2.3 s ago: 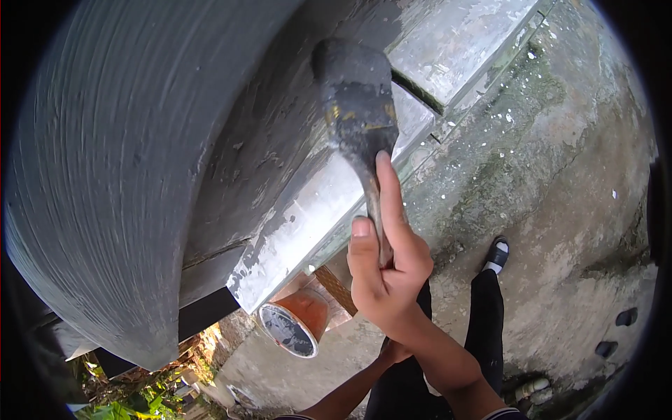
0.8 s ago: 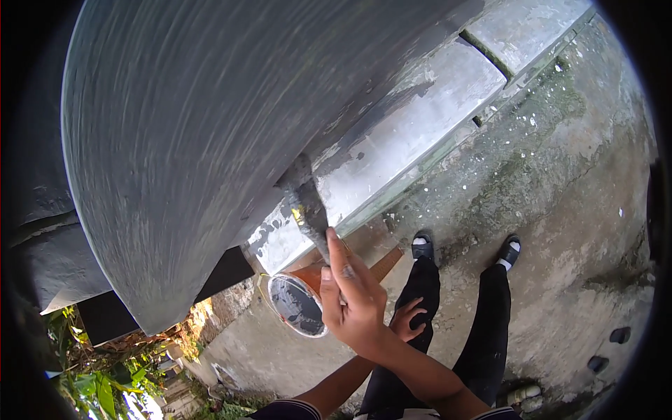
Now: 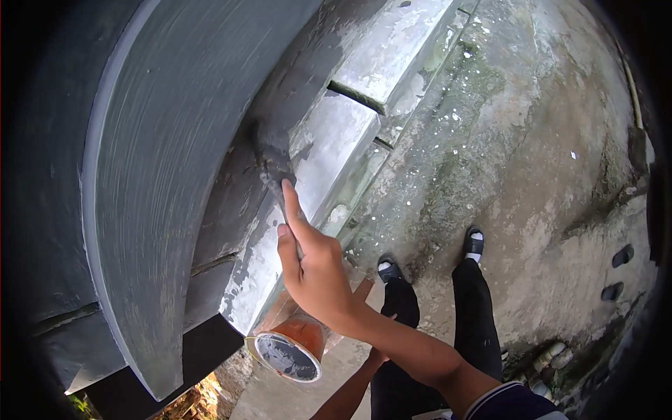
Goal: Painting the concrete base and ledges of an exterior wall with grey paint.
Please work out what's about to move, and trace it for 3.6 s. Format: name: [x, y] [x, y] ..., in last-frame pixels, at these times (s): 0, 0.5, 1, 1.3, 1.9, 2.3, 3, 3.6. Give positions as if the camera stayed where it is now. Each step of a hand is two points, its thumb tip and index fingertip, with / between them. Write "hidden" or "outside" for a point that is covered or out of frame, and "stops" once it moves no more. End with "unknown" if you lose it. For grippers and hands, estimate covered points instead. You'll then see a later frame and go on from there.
wide paintbrush: [279, 176] [345, 63] outside [362, 52] [413, 20] [381, 47] [396, 44] [418, 28]
left hand: [407, 341]/[402, 324] [409, 335]/[405, 323] [413, 332]/[410, 320] stops
right hand: [282, 232]/[290, 182] [344, 108]/[352, 75] [381, 3]/outside [393, 100]/[383, 59] [445, 31]/[436, 47] [403, 67]/[395, 63] [427, 67]/[417, 58] [423, 67]/[424, 39]

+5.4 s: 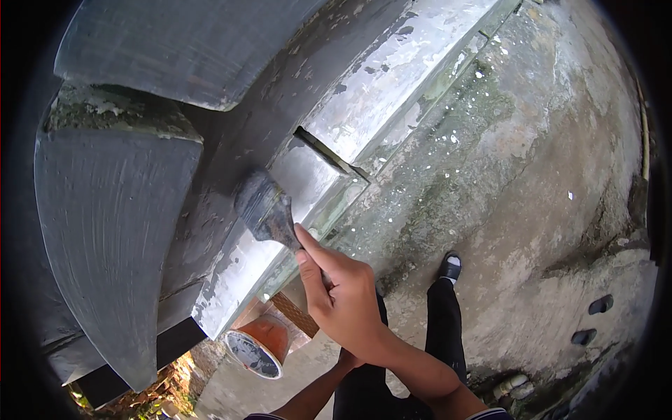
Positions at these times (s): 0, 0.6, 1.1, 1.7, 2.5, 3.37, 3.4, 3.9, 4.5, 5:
wide paintbrush: [275, 218] [304, 159] [240, 211] [372, 18] [340, 48] [379, 26] [375, 26] outside outside [388, 12]
left hand: [375, 344]/[376, 331] [365, 351]/[363, 339] [359, 348]/[358, 337] [361, 332]/[360, 318] [360, 334]/[359, 322] [361, 341]/[360, 329] stops
right hand: [302, 254]/[303, 220] [320, 236]/[327, 189] [278, 237]/[281, 189] [376, 70]/[384, 36] [394, 81]/[384, 61] [398, 82]/[412, 56] [396, 80]/[410, 55] [384, 52]/[403, 19] [393, 41]/[410, 10] [388, 75]/[399, 33]

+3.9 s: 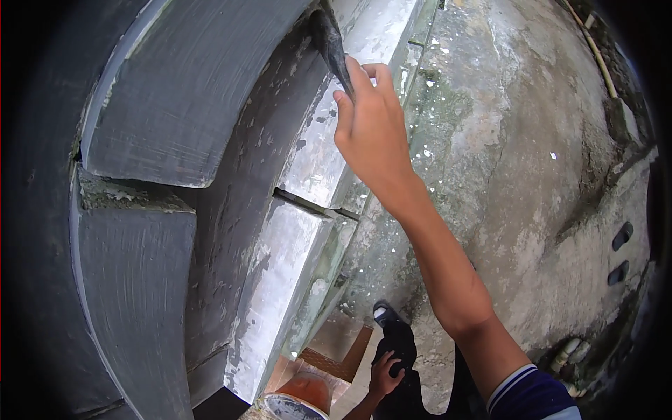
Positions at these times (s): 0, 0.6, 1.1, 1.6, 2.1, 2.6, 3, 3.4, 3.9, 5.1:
wide paintbrush: [334, 52] [339, 43] [336, 65] [347, 63] [351, 38] [356, 20] [322, 79] [326, 96] [335, 82] [287, 193]
right hand: [344, 100]/[350, 66] [348, 88]/[353, 55] [352, 118]/[350, 80] [356, 118]/[347, 83] [350, 90]/[348, 54] [344, 65]/[348, 27] [342, 124]/[338, 90] [356, 119]/[349, 92] [350, 99]/[351, 105] [300, 255]/[299, 199]

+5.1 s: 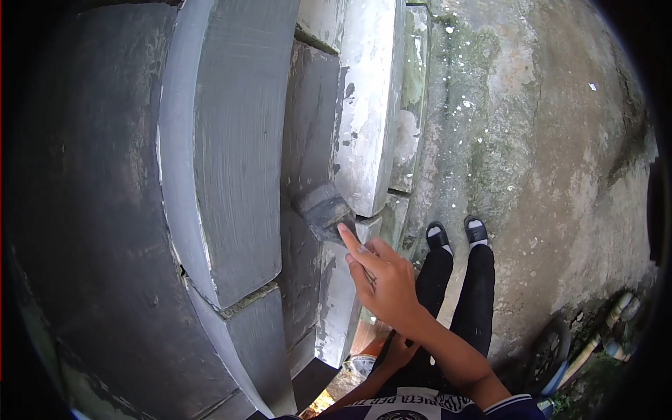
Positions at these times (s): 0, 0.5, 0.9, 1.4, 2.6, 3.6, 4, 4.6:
wide paintbrush: [336, 222] [352, 185] [338, 176] [359, 105] [314, 129] [288, 134] [329, 137] [312, 265]
left hand: [421, 339]/[420, 326] [425, 340]/[422, 328] [430, 341]/[424, 325] [435, 335]/[433, 321] [429, 342]/[425, 330] [427, 339]/[424, 329] [435, 336]/[431, 324] [440, 342]/[439, 328]
right hand: [355, 263]/[345, 227] [365, 233]/[358, 199] [342, 221]/[338, 184] [368, 141]/[372, 124] [337, 173]/[328, 137] [307, 183]/[293, 147] [343, 174]/[337, 143] [326, 299]/[321, 268]

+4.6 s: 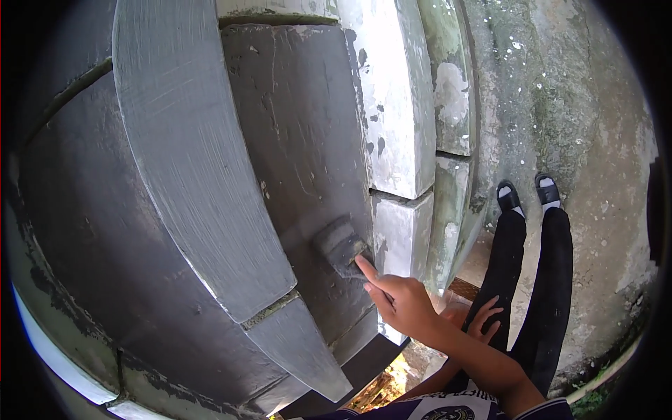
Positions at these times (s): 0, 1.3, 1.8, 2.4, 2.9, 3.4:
wide paintbrush: [352, 255] [324, 62] [357, 284] [384, 226] [578, 290] [642, 260]
left hand: [499, 324]/[500, 307] [493, 319]/[491, 304] [495, 322]/[495, 306] [480, 350]/[477, 342] [523, 349]/[517, 343] [569, 351]/[564, 345]
right hand: [370, 288]/[360, 258] [339, 98]/[334, 74] [358, 305]/[356, 271] [385, 243]/[390, 243] [585, 296]/[585, 304] unknown

